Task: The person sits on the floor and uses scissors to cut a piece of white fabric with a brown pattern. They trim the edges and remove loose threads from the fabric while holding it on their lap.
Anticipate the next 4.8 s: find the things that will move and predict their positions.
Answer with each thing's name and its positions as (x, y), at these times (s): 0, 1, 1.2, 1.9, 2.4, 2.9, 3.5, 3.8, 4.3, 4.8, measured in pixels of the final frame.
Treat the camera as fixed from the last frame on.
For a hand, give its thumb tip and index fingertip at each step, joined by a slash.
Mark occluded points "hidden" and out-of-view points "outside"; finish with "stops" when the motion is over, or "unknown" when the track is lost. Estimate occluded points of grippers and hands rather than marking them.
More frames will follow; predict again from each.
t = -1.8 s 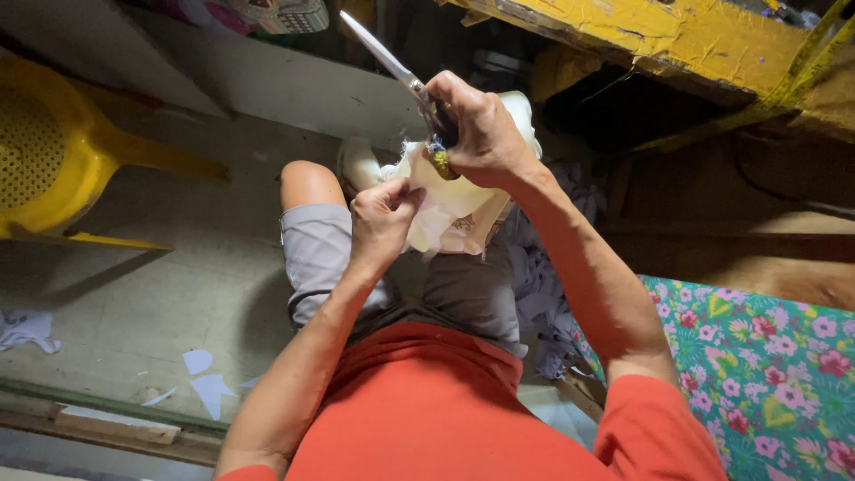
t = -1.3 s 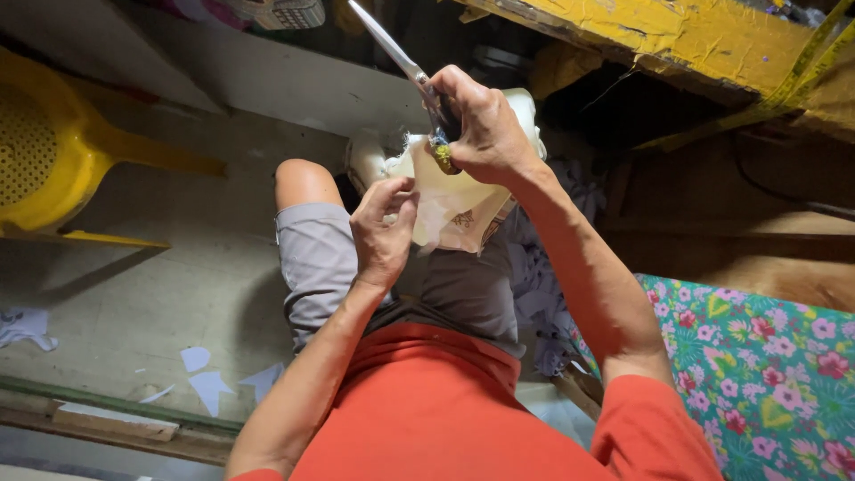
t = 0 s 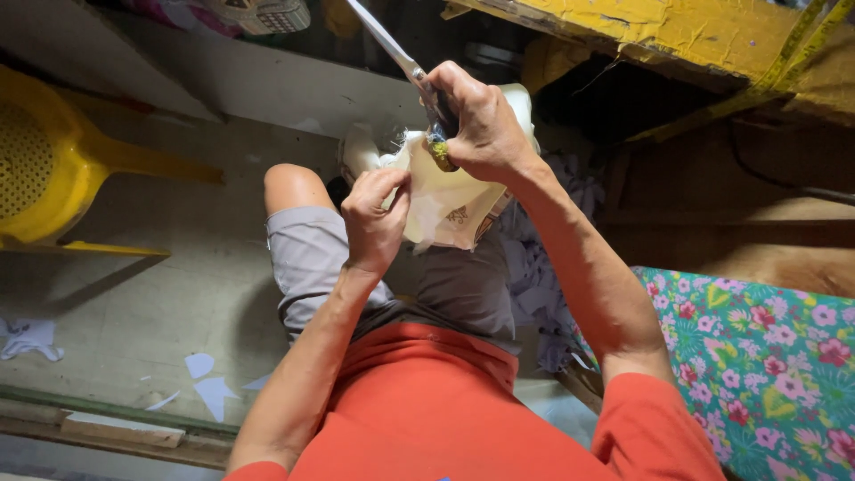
large scissors with yellow-wrapped handle: (419, 80) (416, 77) (414, 78) (423, 74) (497, 88) (465, 285) (447, 283) (445, 278) (437, 271) (438, 282)
white fabric with brown pattern: (452, 200) (451, 197) (454, 198) (457, 194) (449, 187) (447, 176) (444, 172) (442, 172) (439, 168) (434, 166)
left hand: (404, 182)/(409, 180) (413, 191)/(417, 175) (430, 184)/(428, 183) (417, 168)/(420, 176) (421, 174)/(421, 186) (402, 171)/(404, 178) (394, 176)/(397, 184) (395, 181)/(398, 189) (396, 188)/(398, 197) (391, 191)/(394, 199)
right hand: (444, 142)/(434, 107) (451, 139)/(430, 103) (455, 140)/(429, 105) (450, 136)/(427, 94) (470, 150)/(491, 104) (439, 322)/(445, 276) (439, 319)/(430, 288) (433, 313)/(426, 279) (418, 301)/(416, 267) (419, 315)/(419, 281)

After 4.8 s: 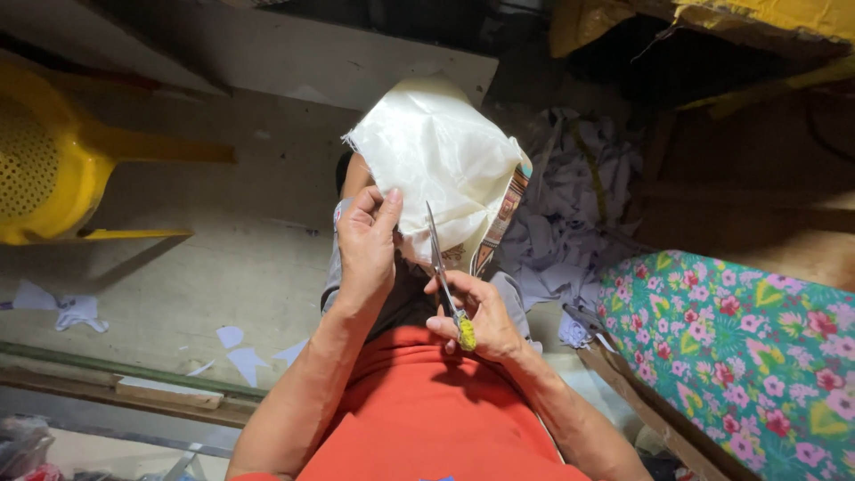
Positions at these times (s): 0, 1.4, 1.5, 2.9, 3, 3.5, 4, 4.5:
white fabric with brown pattern: (441, 163) (427, 173) (425, 174) (430, 172) (429, 172) (435, 171) (434, 165) (427, 162)
left hand: (394, 194)/(397, 202) (386, 200)/(390, 203) (387, 200)/(390, 203) (384, 197)/(365, 181) (384, 196)/(357, 181) (406, 199)/(400, 203) (399, 201)/(393, 205) (394, 200)/(388, 205)
right hand: (425, 329)/(427, 289) (428, 337)/(431, 308) (428, 338)/(431, 308) (432, 339)/(435, 309) (432, 339)/(435, 309) (436, 337)/(434, 298) (441, 331)/(439, 295) (444, 331)/(440, 297)

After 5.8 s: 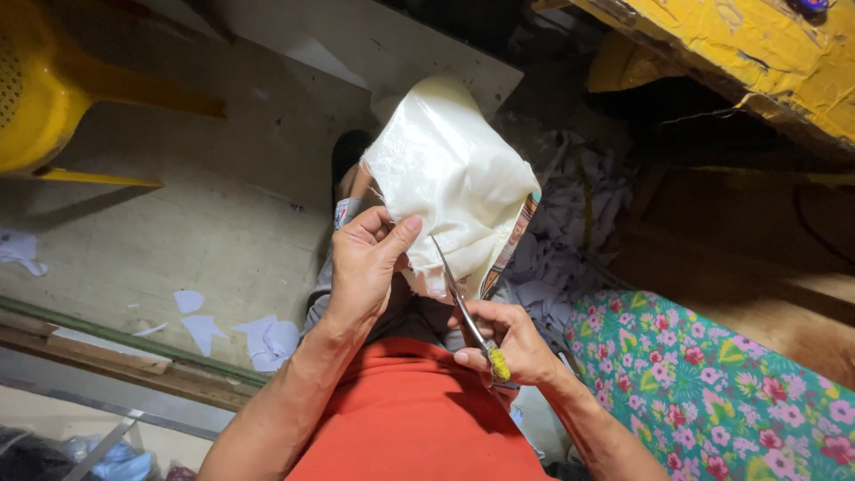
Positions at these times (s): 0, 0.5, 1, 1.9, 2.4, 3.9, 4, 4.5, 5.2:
large scissors with yellow-wrapped handle: (464, 311) (466, 301) (467, 298) (463, 284) (458, 283) (459, 278) (459, 279) (456, 269) (458, 271)
white fabric with brown pattern: (452, 180) (450, 180) (448, 178) (443, 176) (435, 171) (446, 171) stops
left hand: (416, 218)/(409, 222) (421, 218)/(415, 219) (420, 218)/(411, 213) (430, 231)/(413, 195) (397, 187)/(388, 211) (413, 204)/(400, 189) (413, 203)/(398, 184) (415, 210)/(399, 181) (413, 220)/(393, 182)
right hand: (456, 352)/(453, 321) (456, 352)/(451, 314) (457, 348)/(449, 312) (452, 335)/(445, 297) (442, 332)/(440, 297) (447, 325)/(443, 292) (448, 324)/(445, 291) (445, 317)/(437, 279) (462, 322)/(446, 284)

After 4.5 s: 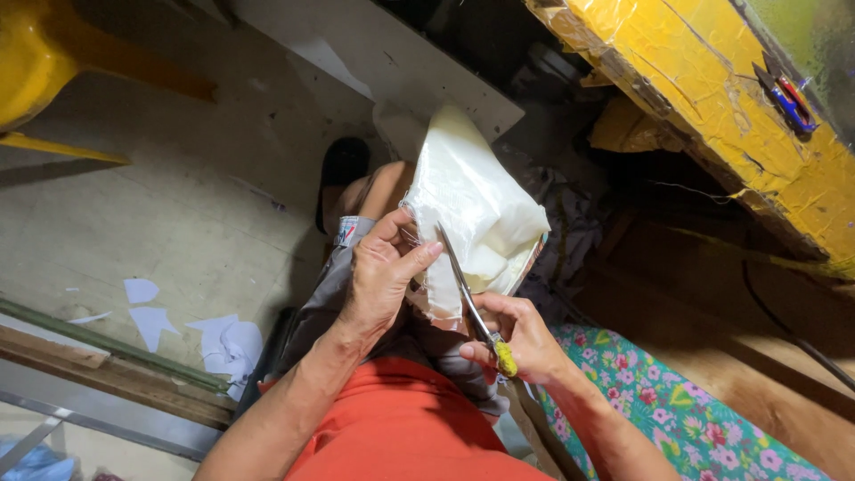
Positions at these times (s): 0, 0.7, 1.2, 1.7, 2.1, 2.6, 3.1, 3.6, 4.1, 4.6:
large scissors with yellow-wrapped handle: (472, 307) (476, 311) (486, 128) (445, 169) (382, 189) (764, 94) (539, 317) (590, 380) (588, 372) outside
white fabric with brown pattern: (474, 211) (472, 212) (463, 239) (458, 266) (448, 280) (430, 292) (415, 277) (465, 322) (503, 327) (511, 348)
narrow frayed white fabric strip: (438, 283) (436, 288) (427, 286) (412, 293) (395, 311) (347, 343) (398, 420) (433, 472) (468, 458) (468, 464)
left hand: (440, 246)/(426, 214) (437, 255)/(420, 214) (429, 263)/(413, 216) (416, 301)/(413, 240) (396, 332)/(391, 269) (361, 315)/(377, 190) (402, 432)/(415, 368) outside/(458, 414) (481, 465)/(494, 418) (484, 465)/(498, 411)
right hand: (458, 354)/(451, 314) (477, 361)/(462, 321) (466, 176)/(481, 135) (429, 201)/(430, 144) (424, 210)/(383, 175) (646, 164)/(728, 118) (538, 346)/(546, 324) (579, 382)/(599, 385) (581, 381)/(597, 378) outside

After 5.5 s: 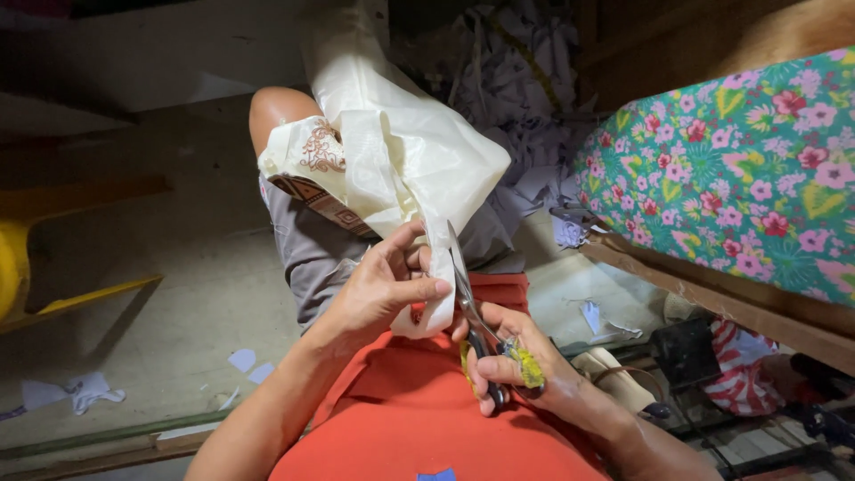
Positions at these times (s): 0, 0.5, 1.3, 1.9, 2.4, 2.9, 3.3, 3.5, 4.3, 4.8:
large scissors with yellow-wrapped handle: (474, 321) (469, 322) (464, 308) (460, 288) (462, 276) (460, 265) (454, 254) (452, 252) (467, 260) outside
white fabric with brown pattern: (401, 154) (399, 156) (401, 156) (396, 159) (399, 160) (398, 162) (397, 162) (399, 163) (397, 159) (416, 170)
narrow frayed white fabric strip: (440, 294) (437, 298) (436, 301) (438, 298) (442, 296) (445, 293) (443, 288) (443, 289) (446, 297) (70, 5)
left hand: (447, 286)/(446, 238) (440, 289)/(428, 216) (437, 288)/(422, 210) (438, 290)/(419, 206) (443, 290)/(424, 210) (445, 292)/(427, 215) (444, 289)/(427, 214) (445, 291)/(426, 216) (445, 310)/(436, 240) (168, 128)/(205, 5)
right hand: (478, 362)/(457, 339) (465, 362)/(458, 341) (460, 354)/(460, 334) (460, 335)/(458, 318) (464, 321)/(463, 304) (465, 312)/(467, 295) (460, 302)/(463, 288) (458, 293)/(459, 285) (477, 310)/(475, 289) outside

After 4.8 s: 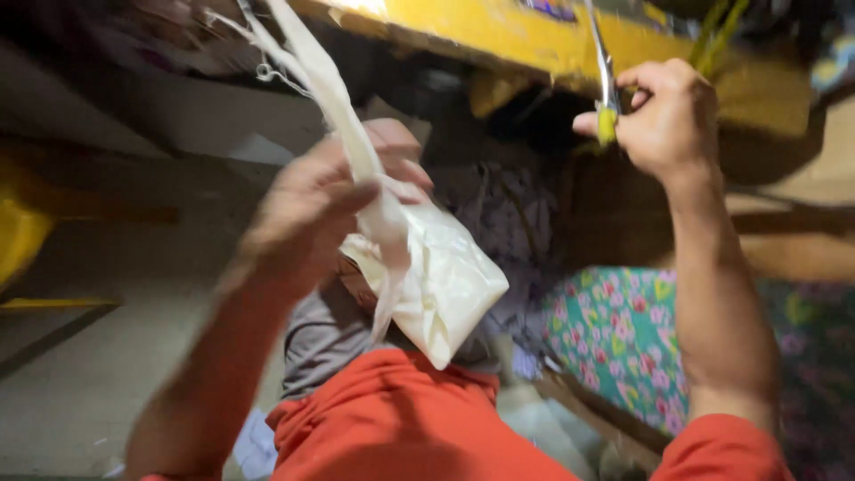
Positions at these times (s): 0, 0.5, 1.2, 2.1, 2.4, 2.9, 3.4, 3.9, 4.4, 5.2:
large scissors with yellow-wrapped handle: (607, 83) (599, 2) (577, 21) (611, 1) (611, 1) (611, 1) hidden hidden hidden hidden
white fabric with brown pattern: (441, 278) (441, 278) (441, 278) (441, 278) (441, 278) (441, 278) (441, 278) (441, 278) (424, 255) (403, 271)
narrow frayed white fabric strip: (355, 144) (361, 155) (377, 127) (442, 111) (457, 92) hidden hidden hidden hidden hidden
left hand: (390, 218)/(403, 155) (364, 142)/(393, 153) (397, 137)/(387, 126) (452, 115)/(436, 109) (461, 83)/(449, 81) (375, 141)/(356, 113) (366, 254)/(368, 243) (388, 256)/(399, 242) (393, 265)/(401, 270) (374, 353)/(377, 325)
right hand: (576, 130)/(614, 91) (574, 38)/(595, 39) (560, 12)/(560, 15) (544, 81)/(540, 82) unknown

